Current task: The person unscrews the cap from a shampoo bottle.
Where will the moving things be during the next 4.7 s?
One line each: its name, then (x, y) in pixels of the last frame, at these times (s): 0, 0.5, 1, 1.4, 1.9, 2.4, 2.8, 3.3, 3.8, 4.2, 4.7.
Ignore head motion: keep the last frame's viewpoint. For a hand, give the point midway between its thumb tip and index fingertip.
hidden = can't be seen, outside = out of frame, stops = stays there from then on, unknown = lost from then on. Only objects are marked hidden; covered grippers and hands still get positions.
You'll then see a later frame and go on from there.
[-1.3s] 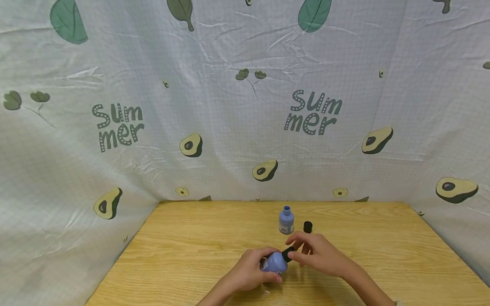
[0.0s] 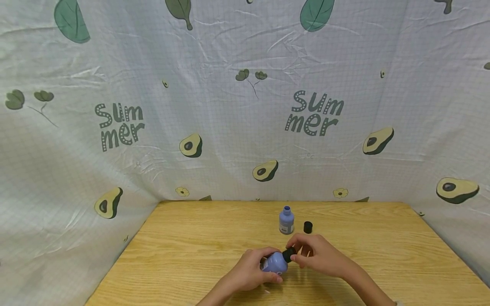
blue shampoo bottle: (275, 264) (275, 264) (275, 265) (274, 265) (275, 264) (274, 263) (272, 262) (266, 253) (247, 228) (241, 219) (239, 219)
black bottle cap: (289, 254) (289, 255) (289, 256) (290, 255) (293, 253) (298, 248) (296, 249) (298, 250) (297, 252) stops
left hand: (280, 266) (280, 266) (279, 267) (279, 267) (278, 267) (276, 267) (275, 267) (269, 252) (249, 225) (242, 215) (239, 216)

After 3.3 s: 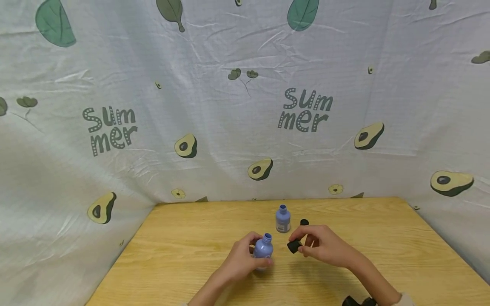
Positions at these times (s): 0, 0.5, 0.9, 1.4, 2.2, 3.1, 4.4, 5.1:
blue shampoo bottle: (263, 251) (244, 228) (238, 219) stops
black bottle cap: (294, 246) (293, 248) (293, 248) (293, 250) (289, 250) (259, 224) (255, 225) (255, 225)
left hand: (266, 250) (245, 224) (238, 214) (236, 216) (235, 218) stops
right hand: (290, 246) (289, 248) (289, 249) (289, 249) (283, 247) (254, 223) (251, 224) (250, 224)

